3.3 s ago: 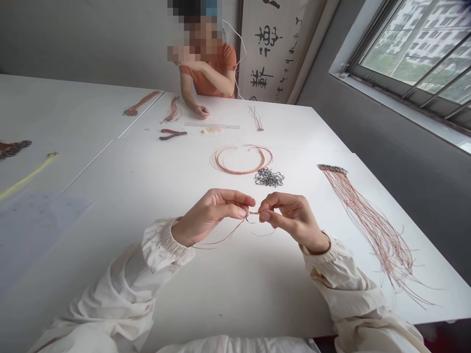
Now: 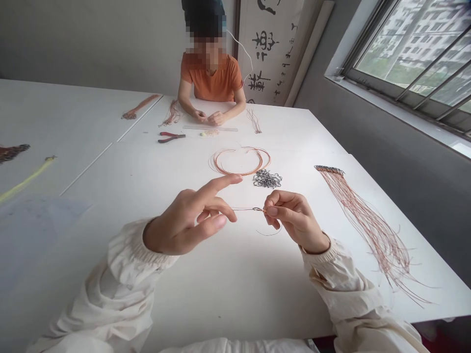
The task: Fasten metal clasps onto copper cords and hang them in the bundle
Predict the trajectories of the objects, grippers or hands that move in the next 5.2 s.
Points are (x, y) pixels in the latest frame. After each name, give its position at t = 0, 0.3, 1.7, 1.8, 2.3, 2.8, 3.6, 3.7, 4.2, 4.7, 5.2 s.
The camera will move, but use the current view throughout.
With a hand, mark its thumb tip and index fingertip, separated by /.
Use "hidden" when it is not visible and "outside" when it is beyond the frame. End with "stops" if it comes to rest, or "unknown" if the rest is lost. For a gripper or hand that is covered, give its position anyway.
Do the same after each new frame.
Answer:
dark metal hook clasp: (258, 209) (257, 214) (262, 198) (263, 197) (257, 201) (264, 201) stops
thin copper cord: (244, 210) (245, 206) (250, 208) (249, 210) (240, 201) (256, 224) (245, 217) (246, 216) (248, 213) (244, 217) (244, 218)
left hand: (226, 218)/(242, 184) (228, 207)/(240, 193) (245, 236)/(247, 229) (241, 223)/(242, 221) (229, 203)/(242, 176) (238, 239)/(257, 246) (227, 247)/(233, 238) (228, 243)/(236, 236) (232, 255)/(252, 249) (190, 277)/(205, 257) (219, 238)/(224, 237)
right hand: (268, 210)/(269, 213) (267, 214)/(268, 218) (274, 202)/(275, 208) (275, 202)/(277, 208) (269, 204)/(271, 210) (272, 203)/(274, 208) (273, 201)/(276, 208) (271, 203)/(275, 209) (268, 206)/(270, 212) (274, 202)/(276, 208) (273, 203)/(275, 209)

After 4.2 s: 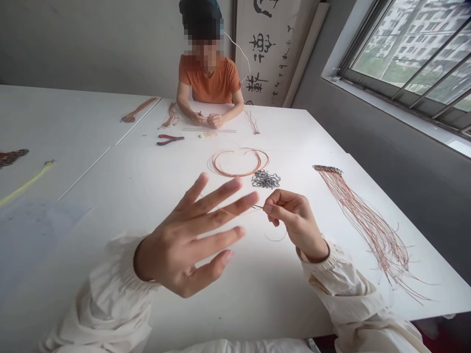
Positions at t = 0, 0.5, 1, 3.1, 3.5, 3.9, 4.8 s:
thin copper cord: (247, 215) (243, 219) (243, 219) (224, 232) (235, 217) (233, 216) (236, 201)
left hand: (231, 257)/(250, 250) (189, 280)/(204, 259) (218, 240)/(224, 239) unknown

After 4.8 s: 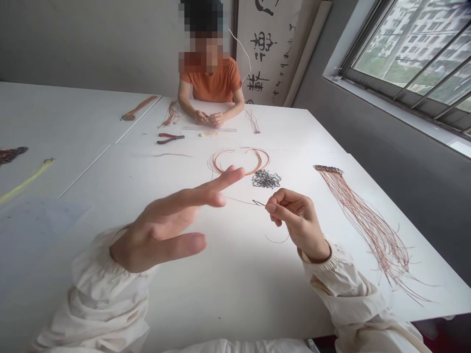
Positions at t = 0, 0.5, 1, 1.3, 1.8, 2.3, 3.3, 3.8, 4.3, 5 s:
dark metal hook clasp: (258, 203) (256, 207) (248, 210) (234, 208) (219, 201) (248, 203) stops
thin copper cord: (237, 200) (246, 212) (252, 210) (249, 210) (291, 204) (286, 220) (226, 186) (206, 197) (185, 202) (176, 208)
left hand: (209, 236)/(232, 204) (248, 223)/(253, 191) (244, 203)/(253, 207) (237, 205)/(241, 203) (220, 197)/(224, 196) (228, 196)/(231, 193) (169, 170)/(162, 180) (133, 181)/(123, 186) (250, 220)/(255, 226) (239, 213)/(240, 218)
right hand: (268, 206)/(271, 212) (263, 210)/(266, 215) (261, 211)/(262, 216) (267, 211)/(269, 214) (335, 184)/(336, 188) (305, 193)/(305, 196) (288, 202)/(287, 206) (286, 210)/(287, 214) (248, 222)/(247, 226) (260, 206)/(258, 204)

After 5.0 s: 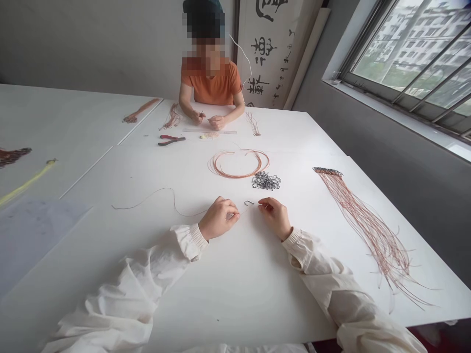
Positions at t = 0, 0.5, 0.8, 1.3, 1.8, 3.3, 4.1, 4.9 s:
dark metal hook clasp: (249, 203) (248, 213) (245, 219) (247, 223) (244, 219) (244, 222) (246, 212) (242, 212)
thin copper cord: (177, 210) (175, 210) (177, 211) (176, 215) (177, 212) (177, 213) (182, 219) (260, 242)
left hand: (239, 215)/(240, 220) (241, 215)/(240, 220) (244, 223)/(243, 227) (245, 224)/(247, 227) (246, 222)/(242, 230) (245, 222)/(241, 229) (249, 214)/(253, 220) unknown
right hand: (260, 208)/(258, 206) (258, 210)/(255, 212) (254, 216)/(251, 219) (253, 223)/(250, 227) (254, 219)/(251, 211) (247, 220)/(247, 222) (260, 205)/(244, 212) (280, 185)/(279, 180)

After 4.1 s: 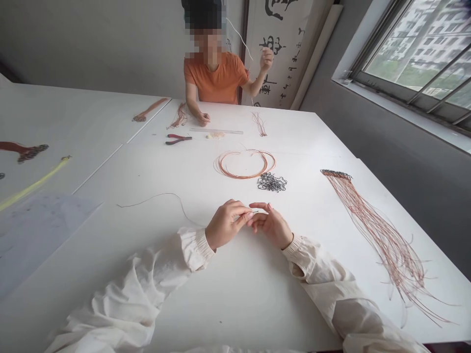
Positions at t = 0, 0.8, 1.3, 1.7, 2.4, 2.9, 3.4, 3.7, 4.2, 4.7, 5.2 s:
dark metal hook clasp: (250, 213) (246, 212) (244, 212) (246, 214) (247, 229) (247, 230) (247, 237) (245, 240) (247, 231) (245, 235) (246, 236)
thin copper cord: (187, 217) (264, 243) (236, 242) (235, 243) (252, 256) (253, 258) (253, 261) (253, 262) (252, 259) stops
right hand: (265, 206)/(248, 212) (286, 186)/(285, 181) (253, 215)/(255, 188) (250, 224)/(248, 220) (250, 225)/(250, 229) (251, 229)/(250, 231) (253, 235)/(251, 238) (253, 238)/(250, 241) (253, 241)/(250, 230) (252, 233)/(249, 235) (250, 236)/(247, 236)

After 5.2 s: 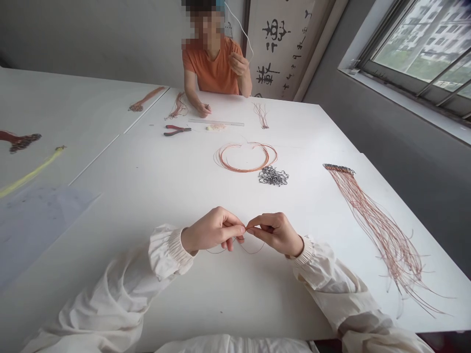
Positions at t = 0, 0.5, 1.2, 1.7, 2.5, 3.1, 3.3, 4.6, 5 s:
dark metal hook clasp: (245, 230) (245, 228) (243, 217) (246, 222) (242, 208) (245, 218) (245, 217) (242, 223) (241, 215)
thin copper cord: (250, 251) (251, 249) (246, 235) (251, 233) (243, 229) (234, 206) (235, 206) (245, 216) (222, 244)
left hand: (248, 232)/(248, 242) (246, 229)/(239, 242) (242, 217)/(241, 229) (245, 225)/(240, 238) (240, 209)/(240, 218) (245, 222)/(240, 235) (245, 219)/(242, 232) (246, 220)/(245, 228) (242, 212)/(241, 221)
right hand: (250, 230)/(247, 231) (254, 229)/(250, 225) (251, 225)/(248, 227) (248, 219)/(249, 220) (245, 216)/(242, 217) (247, 214)/(247, 217) stops

